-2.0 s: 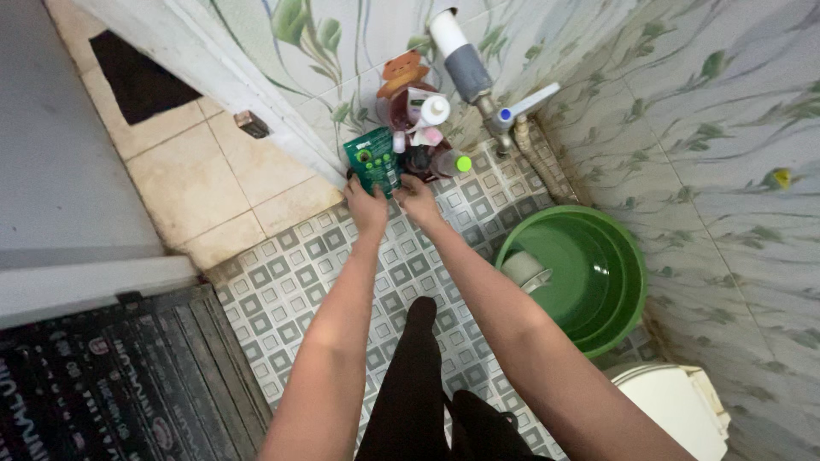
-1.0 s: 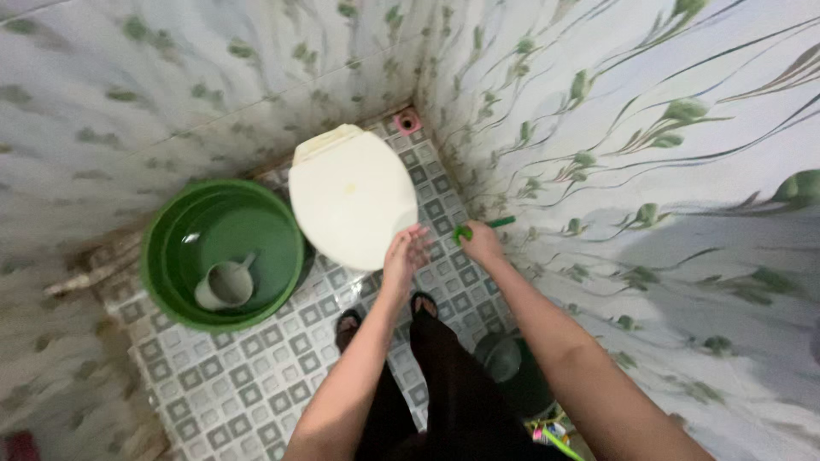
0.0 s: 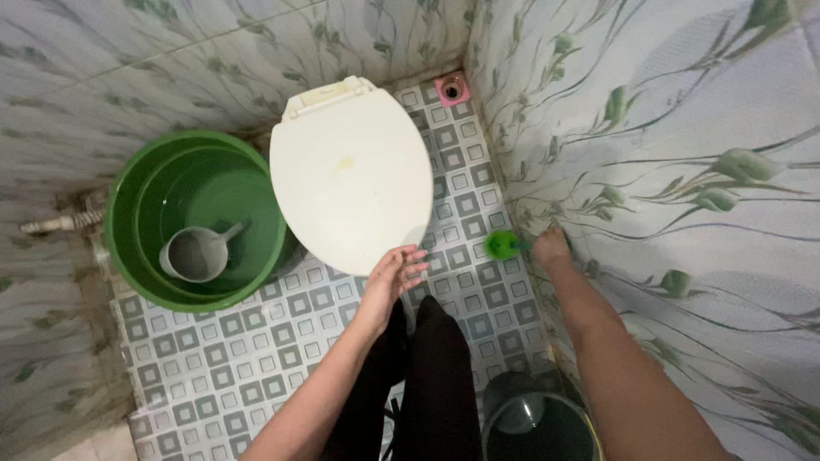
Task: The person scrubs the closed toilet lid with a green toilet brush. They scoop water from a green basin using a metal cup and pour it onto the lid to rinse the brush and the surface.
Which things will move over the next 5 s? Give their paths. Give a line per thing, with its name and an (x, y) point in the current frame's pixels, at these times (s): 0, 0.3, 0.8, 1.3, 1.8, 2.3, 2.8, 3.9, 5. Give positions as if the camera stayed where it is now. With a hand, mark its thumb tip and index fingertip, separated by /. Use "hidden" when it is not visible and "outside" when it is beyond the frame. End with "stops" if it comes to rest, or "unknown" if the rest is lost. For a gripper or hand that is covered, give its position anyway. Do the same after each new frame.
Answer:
green toilet brush: (515, 245) (535, 243) (569, 196) (617, 218) (636, 253) (667, 244) (712, 215) (694, 295) (701, 203)
left hand: (398, 253)/(416, 247) (428, 255)/(440, 253) (508, 241)/(517, 237) (581, 261)/(590, 259) (612, 232)/(619, 229) (677, 240)/(681, 239) (708, 272)/(711, 269) (718, 278)/(723, 274) (697, 262)/(700, 258)
right hand: (547, 253)/(550, 252) (557, 265)/(560, 263) (579, 257)/(588, 248) (596, 252)/(597, 246) (614, 298)/(615, 290) (631, 285)/(628, 278) (684, 246)/(677, 240) (660, 343)/(660, 333) (672, 236)/(666, 229)

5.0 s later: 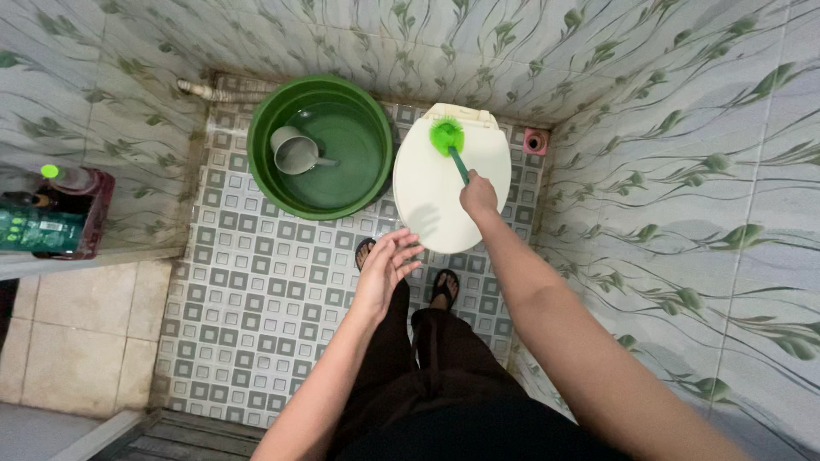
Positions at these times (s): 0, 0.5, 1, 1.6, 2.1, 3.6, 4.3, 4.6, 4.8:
green toilet brush: (455, 155) (428, 239) (427, 137) (433, 215) (436, 193) (465, 156) (477, 226) (493, 159) (486, 206)
left hand: (389, 241)/(406, 231) (385, 223)/(403, 213) (370, 216)/(388, 205) (386, 222)/(403, 211) (386, 224)/(404, 211) (393, 221)/(417, 210) (406, 217)/(429, 209) (405, 220)/(426, 211) (412, 216)/(432, 207)
right hand: (470, 188)/(468, 182) (449, 287)/(449, 279) (442, 171)/(438, 162) (449, 254)/(450, 248) (456, 238)/(454, 221) (481, 184)/(480, 176) (488, 272)/(491, 259) (506, 193)/(507, 185) (498, 260)/(500, 251)

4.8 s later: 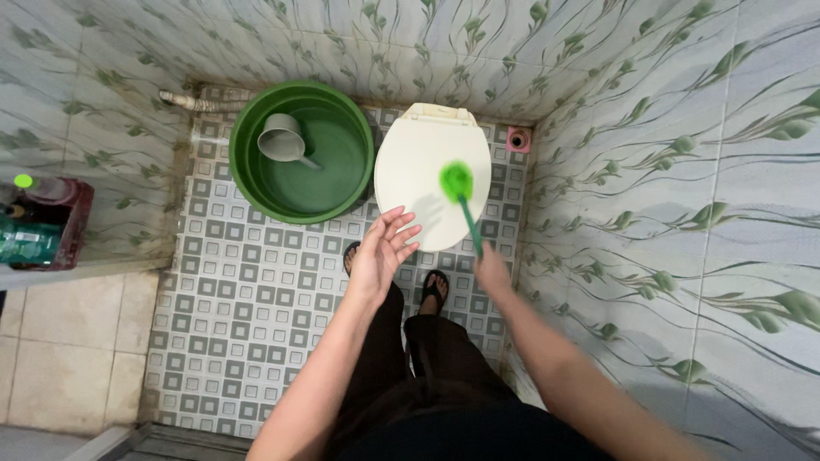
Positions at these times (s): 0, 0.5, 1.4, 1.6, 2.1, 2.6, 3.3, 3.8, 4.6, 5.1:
green toilet brush: (464, 205) (470, 195) (496, 201) (517, 209) (518, 241) (550, 262) (570, 236) (547, 229) (523, 194) (489, 189)
gray scoop cup with handle: (281, 138) (281, 138) (281, 138) (281, 138) (281, 138) (335, 162) (358, 151) (386, 177) (424, 156) (410, 142)
left hand: (379, 220)/(401, 209) (399, 230)/(418, 218) (386, 234)/(400, 223) (393, 221)/(401, 213) (382, 203)/(379, 199) (368, 195)/(345, 195) (387, 194)/(381, 195) (396, 212)/(394, 208) (432, 209)/(422, 192) (422, 200)/(414, 184)
right hand: (479, 258)/(481, 249) (485, 242)/(491, 226) (510, 251)/(515, 241) (518, 256)/(527, 245) (478, 314)/(502, 305) (461, 343)/(481, 339) (490, 331)/(506, 327) (506, 319)/(519, 315) (511, 258)/(516, 257) (487, 253)/(493, 254)

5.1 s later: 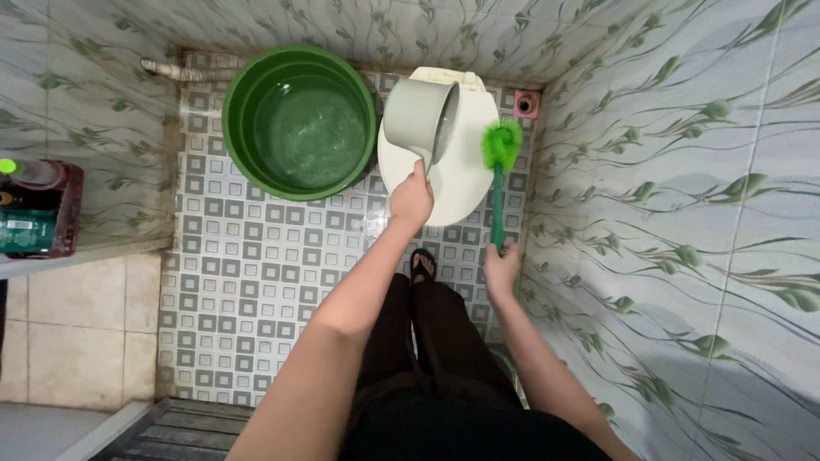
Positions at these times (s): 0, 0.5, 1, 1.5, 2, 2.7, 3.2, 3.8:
green toilet brush: (498, 177) (497, 172) (467, 192) (446, 161) (407, 213) (397, 164) (418, 169) (430, 236)
gray scoop cup with handle: (420, 119) (403, 114) (400, 125) (372, 146) (321, 126) (313, 124) stops
left hand: (428, 183)/(420, 166) (417, 176)/(407, 158) (411, 166)/(397, 155) (378, 193)/(361, 183) (331, 167)/(315, 162) (298, 157)/(296, 150) (355, 184)/(368, 176) (386, 219)/(403, 207)
right hand: (492, 244)/(497, 245) (492, 238)/(497, 236) (478, 250)/(487, 243) (461, 209)/(465, 199) (419, 272)/(427, 264) (408, 220)/(414, 215) (432, 221)/(437, 209) (446, 289)/(449, 277)

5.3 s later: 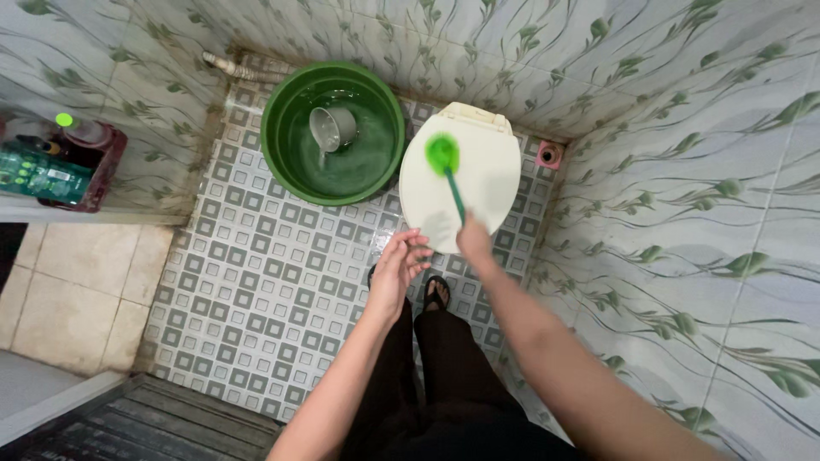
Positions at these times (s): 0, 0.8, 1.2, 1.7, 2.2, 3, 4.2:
green toilet brush: (450, 177) (477, 155) (472, 264) (480, 160) (504, 239) (507, 248) (521, 187)
left hand: (403, 243)/(418, 232) (420, 240)/(436, 231) (404, 234)/(421, 224) (388, 259)/(405, 243) (427, 275)/(438, 255) (440, 251)/(455, 233) (461, 260)/(476, 243)
right hand: (466, 228)/(469, 211) (493, 191)/(491, 183) (484, 318)/(491, 302) (494, 199)/(500, 187) (522, 289)/(528, 274) (534, 297)/(534, 277) (526, 231)/(533, 216)

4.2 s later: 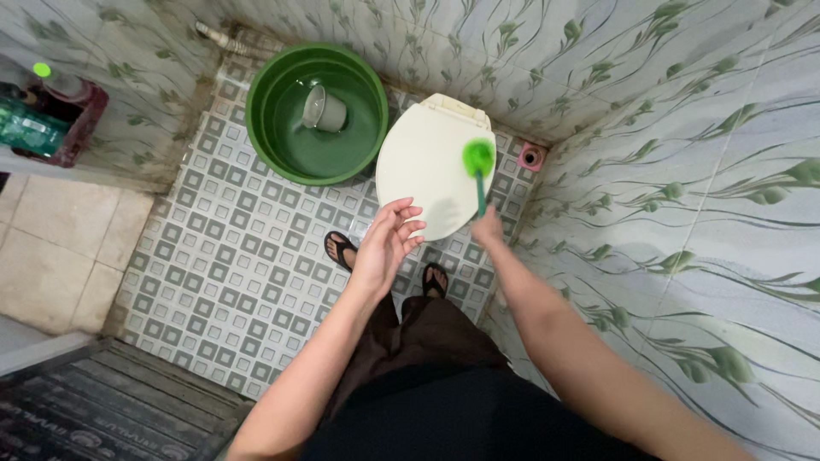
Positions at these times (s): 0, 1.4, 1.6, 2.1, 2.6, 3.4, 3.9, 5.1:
green toilet brush: (479, 175) (440, 195) (432, 237) (426, 131) (414, 222) (412, 198) (403, 202) (446, 258)
left hand: (392, 213)/(410, 202) (366, 200)/(383, 187) (365, 197)/(383, 183) (343, 201)/(358, 185) (330, 189)/(345, 171) (322, 184)/(341, 168) (322, 236)/(339, 218) (363, 251)/(379, 235)
right hand: (478, 218)/(487, 205) (455, 252)/(462, 228) (452, 288)/(455, 266) (439, 174)/(444, 155) (447, 275)/(443, 258) (432, 252)/(434, 232) (424, 247)/(422, 233) (469, 309)/(466, 292)

